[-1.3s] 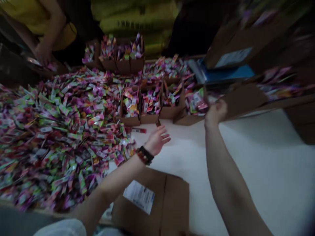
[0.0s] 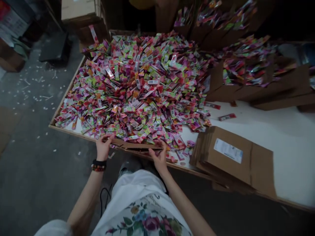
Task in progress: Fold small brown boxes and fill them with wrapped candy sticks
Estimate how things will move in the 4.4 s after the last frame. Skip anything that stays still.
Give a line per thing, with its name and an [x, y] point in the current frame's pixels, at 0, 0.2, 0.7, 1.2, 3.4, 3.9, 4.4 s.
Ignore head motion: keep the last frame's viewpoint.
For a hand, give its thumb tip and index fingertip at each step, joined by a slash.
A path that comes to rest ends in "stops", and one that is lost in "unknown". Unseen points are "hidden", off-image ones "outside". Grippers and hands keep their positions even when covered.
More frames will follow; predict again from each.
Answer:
brown cardboard box with white label: [135, 147] [136, 140] [138, 143] [129, 147] [144, 140] [143, 137] [147, 137]
left hand: [115, 135]/[113, 135] [119, 140]/[116, 137] [124, 139]/[125, 145] [117, 135]/[110, 126] [136, 145]/[139, 141] [135, 141]/[140, 137] [136, 141]/[140, 137]
right hand: [152, 147]/[157, 141] [156, 135]/[159, 137] [143, 138]/[147, 128] [134, 165]/[130, 140] unknown

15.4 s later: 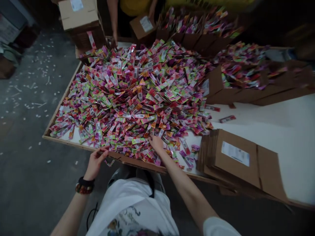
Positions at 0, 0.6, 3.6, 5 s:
brown cardboard box with white label: [138, 161] [138, 164] [112, 155] hidden
left hand: [108, 151]/[107, 153] [110, 153]/[109, 152] [108, 160]/[100, 158] unknown
right hand: [151, 139]/[150, 138] [175, 188]/[175, 183] [193, 142]/[195, 147] [172, 153]/[173, 155]

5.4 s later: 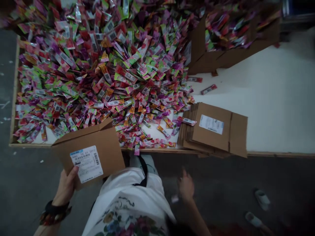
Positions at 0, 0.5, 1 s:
brown cardboard box with white label: [90, 155] [82, 169] [98, 159]
left hand: [79, 164]/[81, 158] [66, 180]/[71, 174] [88, 174]/[95, 165]
right hand: [176, 166]/[178, 162] [129, 117]/[120, 111] [111, 101]/[107, 100]

